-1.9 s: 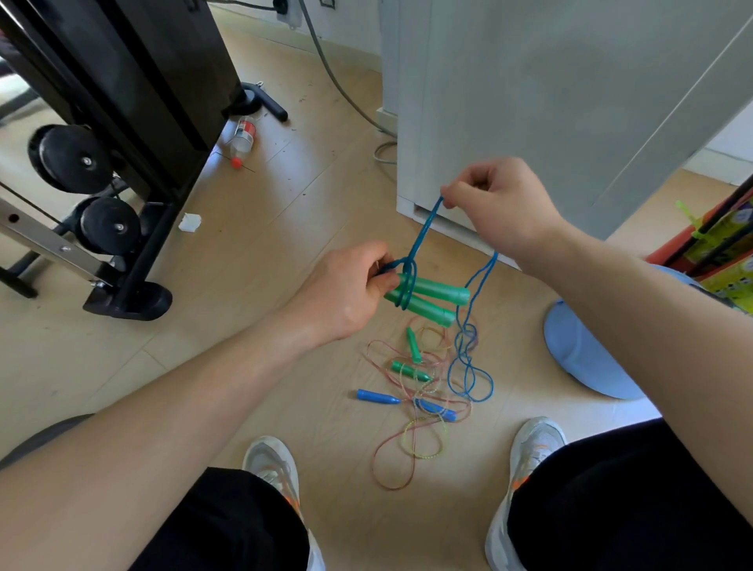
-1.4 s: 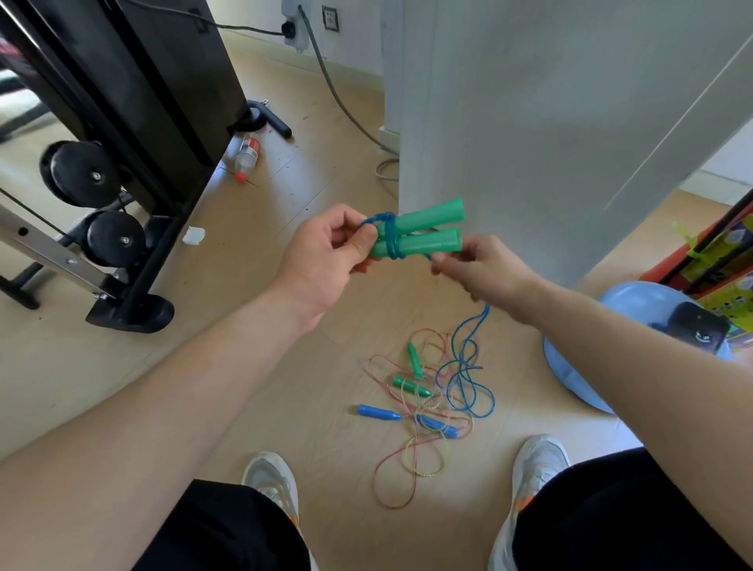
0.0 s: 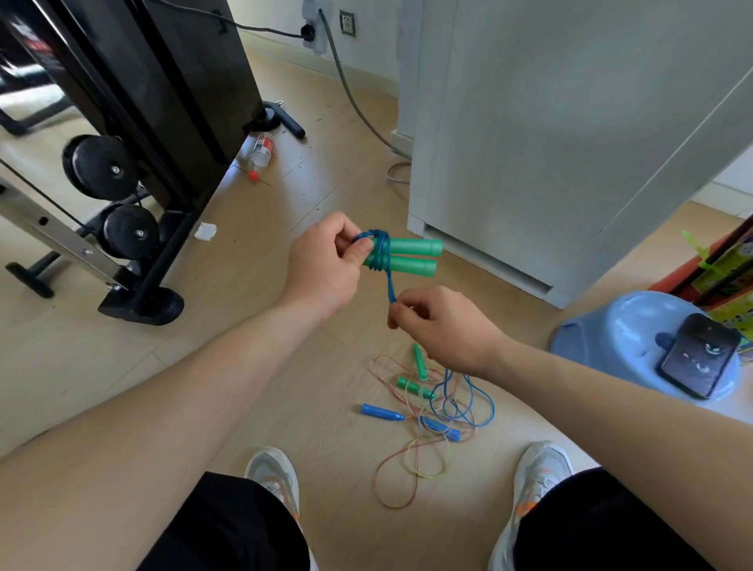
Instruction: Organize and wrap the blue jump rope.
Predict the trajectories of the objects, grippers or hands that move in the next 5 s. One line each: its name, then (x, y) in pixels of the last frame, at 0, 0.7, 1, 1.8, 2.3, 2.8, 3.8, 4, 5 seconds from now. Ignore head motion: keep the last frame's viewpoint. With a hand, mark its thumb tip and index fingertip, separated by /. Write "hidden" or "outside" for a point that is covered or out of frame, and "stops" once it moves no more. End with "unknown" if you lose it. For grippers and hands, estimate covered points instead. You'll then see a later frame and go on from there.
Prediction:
blue jump rope with green handles: (386, 253) (418, 295) (418, 257) (388, 253) (426, 299) (391, 247) (409, 246) (382, 242) (407, 293)
left hand: (364, 239)/(359, 247) (402, 279)/(397, 280) (390, 245)/(389, 251) (363, 239)/(360, 249) (408, 281)/(404, 283) (362, 240)/(362, 248) (377, 237)/(377, 244) (354, 226)/(350, 235) (389, 272)/(396, 264)
right hand: (393, 303)/(397, 330) (423, 267)/(447, 276) (441, 275)/(444, 293) (391, 309)/(412, 339) (436, 266)/(456, 278) (404, 294)/(407, 327) (439, 274)/(440, 307) (404, 305)/(404, 322) (422, 268)/(444, 297)

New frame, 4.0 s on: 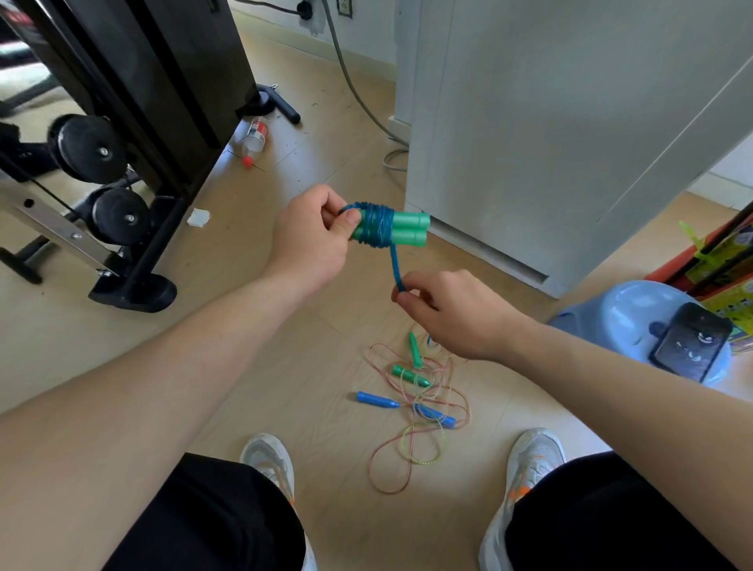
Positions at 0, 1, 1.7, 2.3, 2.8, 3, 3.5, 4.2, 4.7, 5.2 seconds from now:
blue jump rope with green handles: (379, 225) (404, 277) (407, 272) (380, 248) (402, 273) (412, 279) (394, 217) (391, 255) (426, 282) (425, 272)
left hand: (350, 209)/(346, 218) (386, 256)/(393, 248) (426, 298)/(405, 268) (389, 260)/(381, 237) (413, 294)/(415, 264) (415, 301)/(423, 269) (396, 235)/(397, 208) (393, 265)/(399, 243) (432, 302)/(438, 270) (433, 289)/(431, 260)
right hand: (400, 289)/(401, 307) (419, 252)/(441, 282) (422, 247)/(440, 274) (408, 278)/(405, 308) (424, 276)/(434, 281) (428, 279)/(445, 270) (427, 274)/(435, 306) (411, 268)/(424, 291) (430, 253)/(454, 265) (447, 242)/(463, 269)

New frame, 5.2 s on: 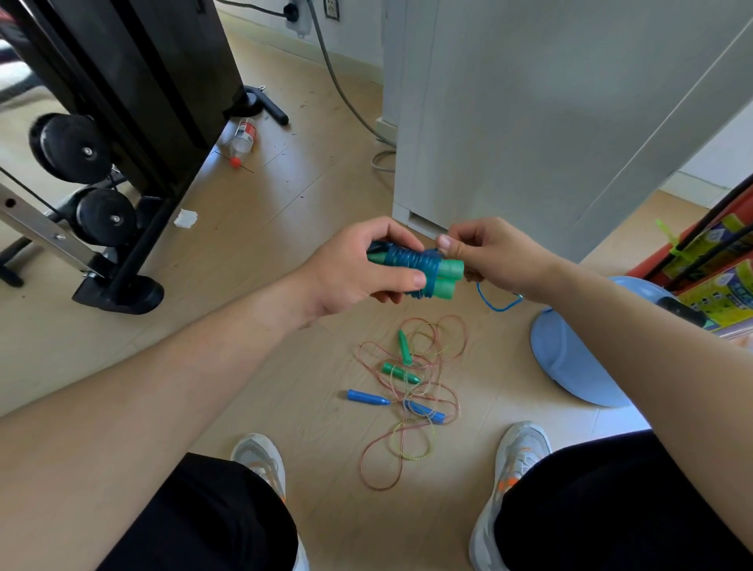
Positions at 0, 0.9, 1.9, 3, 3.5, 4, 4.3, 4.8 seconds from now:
blue jump rope with green handles: (412, 266) (380, 261) (383, 289) (396, 294) (394, 296) (405, 300) (405, 295) (399, 294)
left hand: (419, 282)/(417, 254) (392, 257)/(370, 246) (410, 275)/(404, 261) (410, 276)/(415, 265) (411, 268)/(411, 257) (414, 292)/(417, 285) (410, 285)/(413, 283) (407, 272)/(412, 274)
right hand: (432, 237)/(448, 264) (414, 269)/(393, 271) (422, 286)/(422, 297) (403, 292)/(410, 282) (404, 281)/(417, 273) (424, 299)/(426, 307) (430, 292)/(422, 300) (422, 277)/(411, 279)

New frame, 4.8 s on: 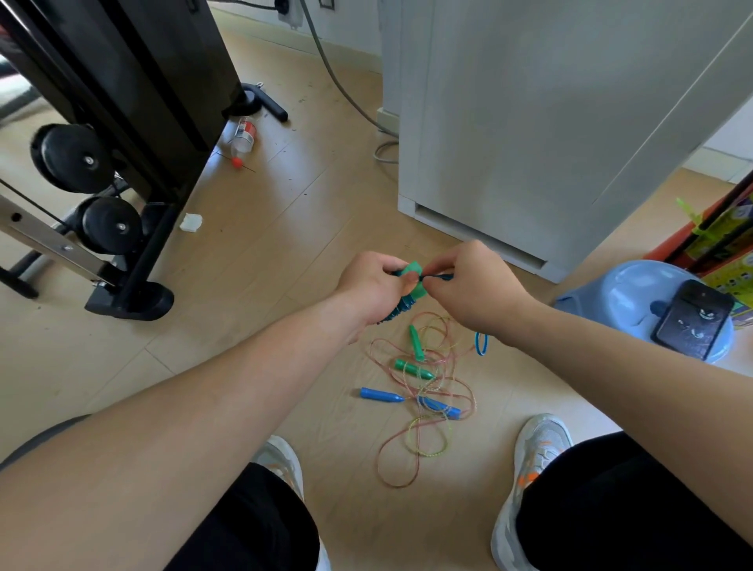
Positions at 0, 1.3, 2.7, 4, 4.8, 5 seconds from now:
blue jump rope with green handles: (408, 292) (399, 285) (398, 266) (409, 291) (396, 277) (400, 273)
left hand: (415, 269)/(421, 271) (400, 273)/(401, 268) (417, 250)/(402, 241) (453, 300)/(433, 270) (440, 289)/(403, 259) (432, 282)/(403, 252)
right hand: (432, 274)/(420, 277) (420, 278)/(410, 282) (424, 264)/(411, 265) (430, 210)/(422, 260) (420, 243)/(420, 250) (417, 242)/(416, 252)

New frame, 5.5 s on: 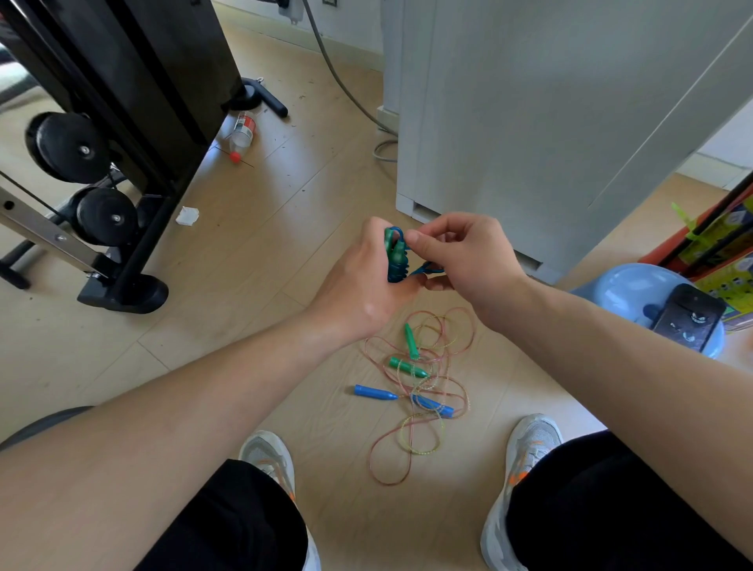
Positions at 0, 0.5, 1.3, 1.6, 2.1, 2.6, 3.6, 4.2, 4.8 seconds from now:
blue jump rope with green handles: (397, 259) (399, 261) (397, 274) (399, 275) (404, 267) (406, 268) (408, 291) (402, 280) (400, 308)
left hand: (425, 271)/(395, 243) (428, 273)/(401, 243) (389, 240)/(408, 235) (386, 244)/(402, 235) (394, 239)/(407, 226) (399, 243)/(409, 225) (406, 262)/(386, 260) (396, 242)/(355, 244) (399, 276)/(358, 300)
right hand: (404, 234)/(412, 246) (411, 245)/(416, 243) (415, 240)/(421, 236) (409, 241)/(417, 235) (415, 230)/(423, 223) (416, 231)/(421, 221) (424, 249)/(406, 237) (402, 274)/(394, 234) (385, 333)/(380, 300)

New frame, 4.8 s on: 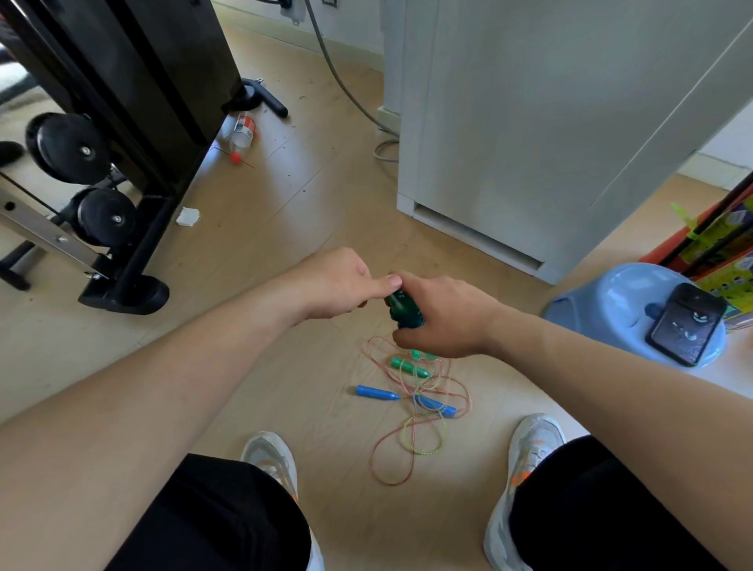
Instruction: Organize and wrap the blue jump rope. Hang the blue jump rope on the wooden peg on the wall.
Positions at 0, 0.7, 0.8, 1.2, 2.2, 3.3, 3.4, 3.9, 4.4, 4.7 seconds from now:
blue jump rope with green handles: (405, 308) (393, 303) (390, 304) (392, 241) outside hidden hidden outside outside outside
left hand: (404, 276)/(363, 300) (369, 268)/(365, 279) (361, 261)/(355, 272) (359, 219)/(362, 227) outside unknown
right hand: (390, 333)/(384, 300) (372, 300)/(389, 308) (360, 295)/(383, 308) (368, 239)/(383, 255) outside unknown

